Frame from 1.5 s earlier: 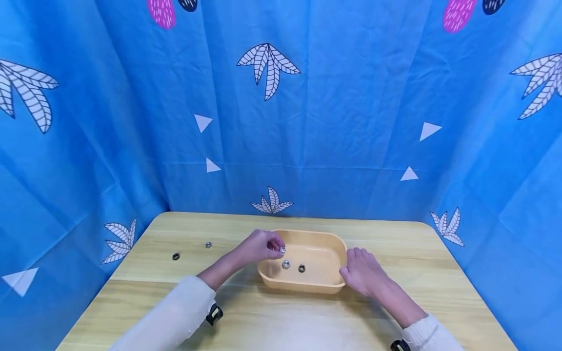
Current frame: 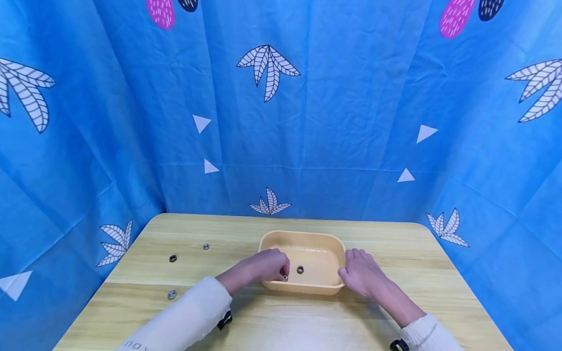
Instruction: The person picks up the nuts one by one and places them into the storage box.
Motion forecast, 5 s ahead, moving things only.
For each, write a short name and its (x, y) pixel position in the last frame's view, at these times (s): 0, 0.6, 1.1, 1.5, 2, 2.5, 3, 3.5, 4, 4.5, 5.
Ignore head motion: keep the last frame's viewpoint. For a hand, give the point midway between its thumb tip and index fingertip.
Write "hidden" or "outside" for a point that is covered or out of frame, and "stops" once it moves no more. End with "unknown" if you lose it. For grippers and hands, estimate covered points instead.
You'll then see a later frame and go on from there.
left hand: (281, 282) (282, 282) (282, 272) (269, 262) (258, 265) (245, 268) (226, 270) (201, 278) (183, 287) (175, 294) (174, 295)

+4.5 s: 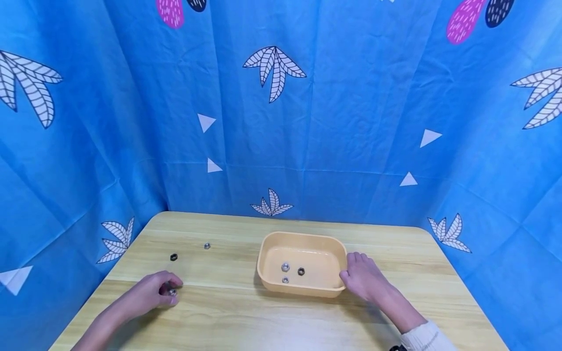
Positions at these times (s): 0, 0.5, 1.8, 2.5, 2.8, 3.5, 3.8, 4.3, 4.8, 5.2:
silver hex nut: (172, 292) (173, 291) (183, 274) (201, 262) (215, 260) (235, 252) (243, 250) (258, 250) (269, 249) (277, 250)
left hand: (176, 293) (175, 294) (182, 278) (200, 263) (211, 263) (233, 255) (242, 254) (256, 253) (267, 252) (276, 254)

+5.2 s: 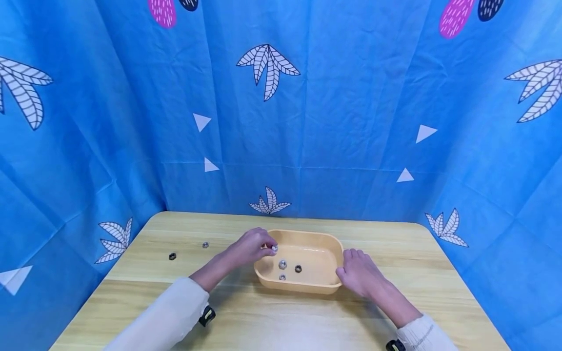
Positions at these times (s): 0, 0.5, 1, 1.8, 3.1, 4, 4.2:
silver hex nut: (274, 248) (284, 247) (285, 250) (287, 256) stops
left hand: (273, 252) (282, 251) (280, 256) (281, 263) (280, 262) (282, 244) (278, 242)

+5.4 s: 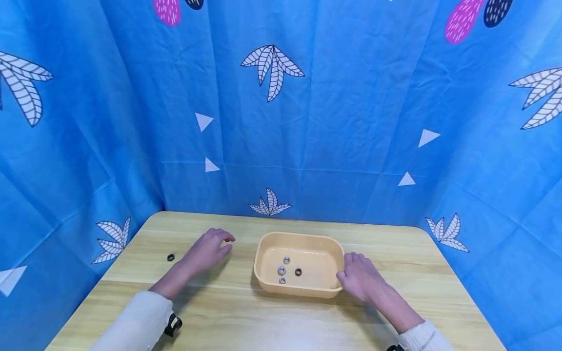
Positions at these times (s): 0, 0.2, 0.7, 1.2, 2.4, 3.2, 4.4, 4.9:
black hex nut: (170, 257) (170, 257) (170, 257) (170, 257) (170, 256) (168, 250) (185, 242) (202, 242)
left hand: (229, 244) (219, 245) (194, 251) (175, 256) (167, 258) (162, 252) (179, 244) (197, 244)

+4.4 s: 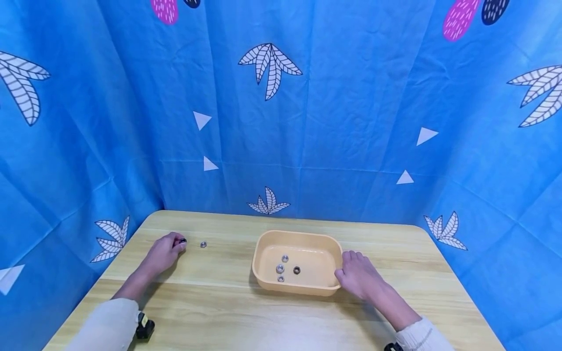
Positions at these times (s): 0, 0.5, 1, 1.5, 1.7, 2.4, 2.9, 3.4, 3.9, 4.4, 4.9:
black hex nut: (184, 241) (201, 240) (215, 238) (233, 237) (241, 237) (265, 244) (275, 250) (278, 257) (279, 260) stops
left hand: (178, 243) (196, 243) (213, 240) (232, 240) (239, 240) (264, 245) (274, 253) (276, 262) (275, 266) stops

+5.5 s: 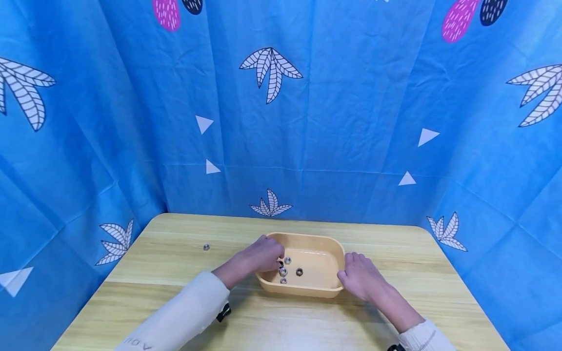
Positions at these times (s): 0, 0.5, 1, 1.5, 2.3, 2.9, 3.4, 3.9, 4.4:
left hand: (274, 267) (278, 259) (270, 250) (251, 244) (223, 245) (207, 244) (203, 247) stops

